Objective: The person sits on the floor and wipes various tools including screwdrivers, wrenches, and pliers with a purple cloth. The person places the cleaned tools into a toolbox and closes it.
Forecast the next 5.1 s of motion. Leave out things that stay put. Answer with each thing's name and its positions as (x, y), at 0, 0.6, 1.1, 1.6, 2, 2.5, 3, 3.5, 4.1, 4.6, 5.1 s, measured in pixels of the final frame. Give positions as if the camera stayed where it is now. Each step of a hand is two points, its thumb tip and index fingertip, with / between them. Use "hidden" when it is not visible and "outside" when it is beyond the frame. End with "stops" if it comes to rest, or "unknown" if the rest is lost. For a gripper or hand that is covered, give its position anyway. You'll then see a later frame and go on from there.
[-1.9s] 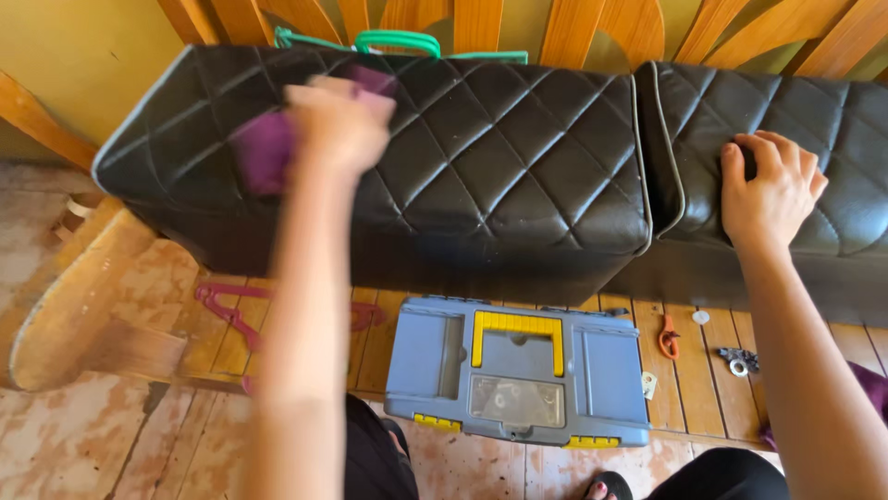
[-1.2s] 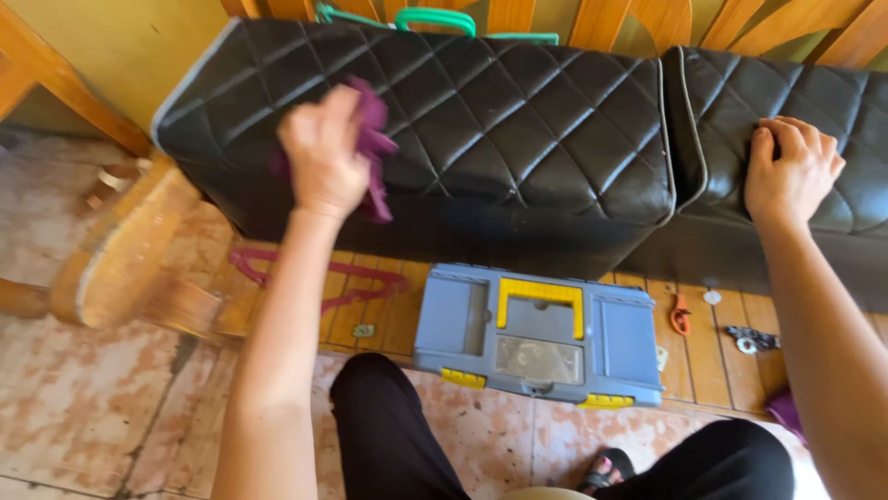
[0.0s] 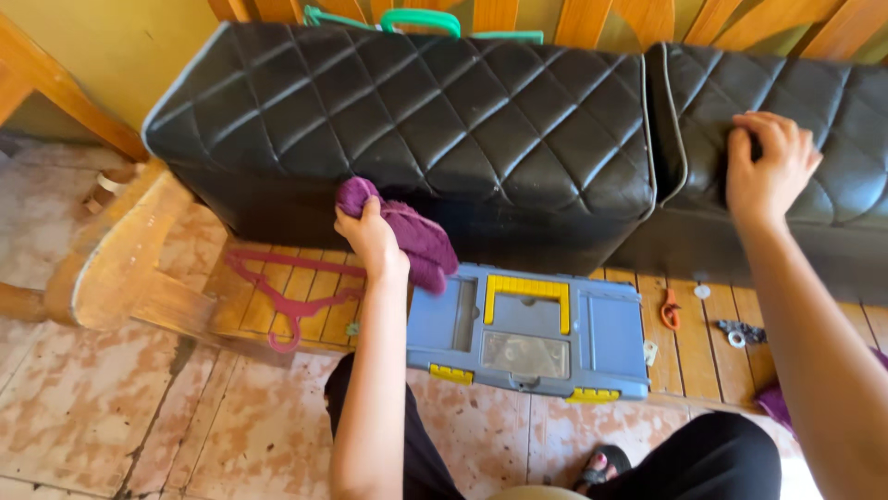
purple cloth: (409, 236) (362, 96) (338, 154) (317, 212) (294, 325) (313, 330) (304, 322) (532, 383) (356, 354) (350, 389) (281, 322)
black quilted ottoman lid: (409, 118) (432, 11) (448, 13) (427, 40) (433, 27) (441, 8) outside stops
red plastic hanger: (294, 287) (294, 287) (294, 287) (294, 287) (294, 287) (301, 279) (284, 255) (627, 170) (808, 136) hidden hidden
blue and yellow toolbox: (524, 332) (524, 332) (524, 332) (524, 332) (524, 332) (524, 332) (524, 332) (524, 332) (524, 332) (521, 307) (454, 287)
small green packet: (352, 329) (352, 329) (352, 329) (352, 329) (352, 329) (352, 329) (352, 329) hidden hidden (358, 313) (281, 300)
left hand: (369, 194)/(346, 187) (347, 32)/outside (343, 154)/(333, 125) (298, 172)/(273, 158) (321, 277)/(300, 261) (318, 309)/(312, 282) (316, 294)/(312, 273) (565, 338)/(583, 292) (360, 304)/(351, 287) (340, 329)/(336, 303) (240, 294)/(211, 295)
right hand: (737, 139)/(736, 127) (668, 13)/outside (629, 18)/outside outside (691, 346)/(681, 338) (684, 387)/(680, 373) (657, 367)/(654, 347) (658, 310)/(660, 281) (816, 187)/(840, 180) (629, 323)/(622, 315) (558, 305)/(554, 292)

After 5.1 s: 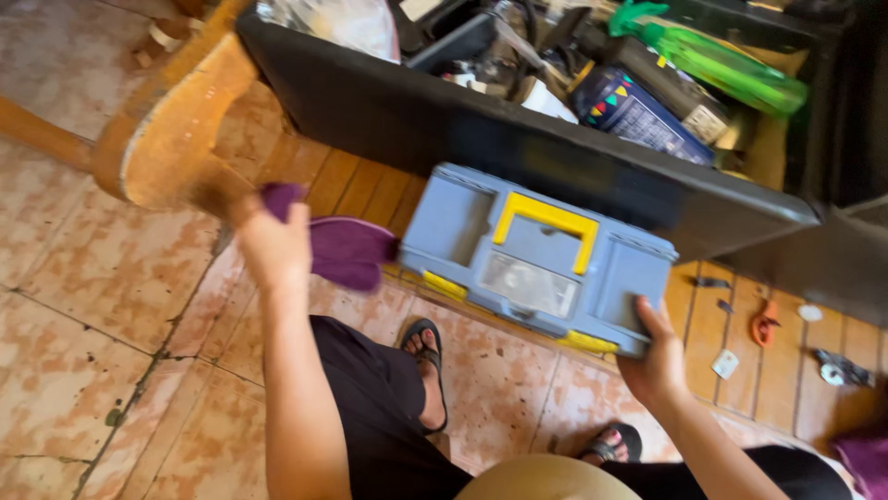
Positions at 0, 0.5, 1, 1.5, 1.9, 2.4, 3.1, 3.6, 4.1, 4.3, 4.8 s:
purple cloth: (333, 246) (243, 213) (351, 180) (364, 244) (431, 246) (727, 346) (674, 352) (792, 307) (705, 207) (737, 170) (729, 257)
blue and yellow toolbox: (537, 260) (373, 209) (368, 185) stops
green spray bottle: (715, 67) (715, 67) (715, 67) (715, 67) (715, 67) (715, 67) (748, 70) (732, 93) (661, 200) (645, 249) (686, 238)
small green packet: (339, 225) (238, 187) (373, 141) (477, 192) stops
left hand: (295, 206)/(264, 200) (255, 211)/(222, 182) (370, 177)/(361, 128) (438, 229)/(442, 200) (462, 228)/(440, 196) (699, 100)/(691, 98) (745, 80)/(730, 42) (726, 97)/(701, 118) (626, 278)/(632, 185) (631, 310)/(633, 206) (602, 285)/(685, 240)
right hand: (643, 304)/(639, 286) (466, 238)/(480, 226) (548, 413)/(543, 399) (536, 407)/(539, 387) (530, 381)/(536, 347) (787, 336)/(812, 290) (756, 340)/(707, 308) outside/(858, 260) (709, 202)/(743, 170) (718, 200)/(749, 161) (795, 205)/(773, 175)

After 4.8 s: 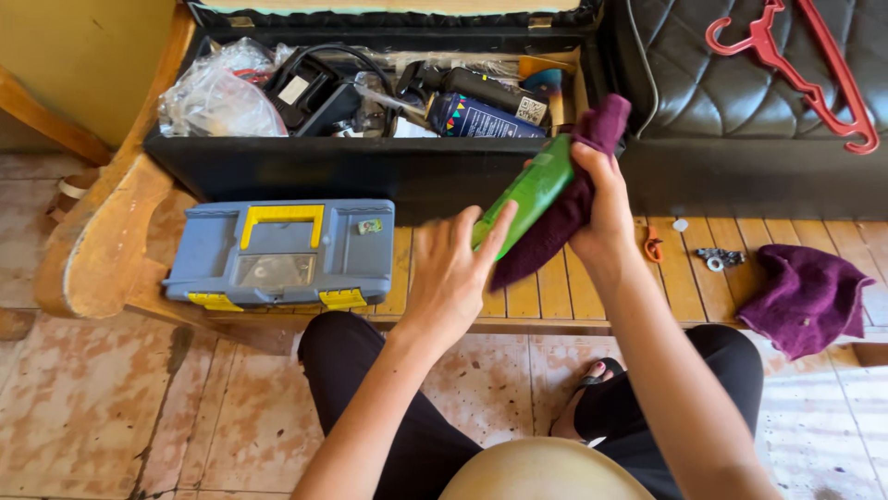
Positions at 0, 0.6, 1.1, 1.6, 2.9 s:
purple cloth: (566, 201) (513, 307) (570, 249) (588, 326) (741, 352)
green spray bottle: (524, 199) (545, 201) (549, 243) (609, 253) (811, 321)
bunch of small metal parts: (719, 258) (719, 258) (719, 258) (719, 258) (739, 261)
small white disc: (680, 224) (680, 224) (680, 224) (680, 224) (704, 228)
left hand: (491, 259)/(519, 199) (504, 278)/(495, 247) (507, 282)/(509, 265) (564, 282)/(556, 264) (736, 269)/(705, 229)
right hand: (581, 148)/(568, 134) (518, 242)/(503, 237) (560, 245)/(570, 213) (611, 273)/(604, 269) (760, 317)/(788, 311)

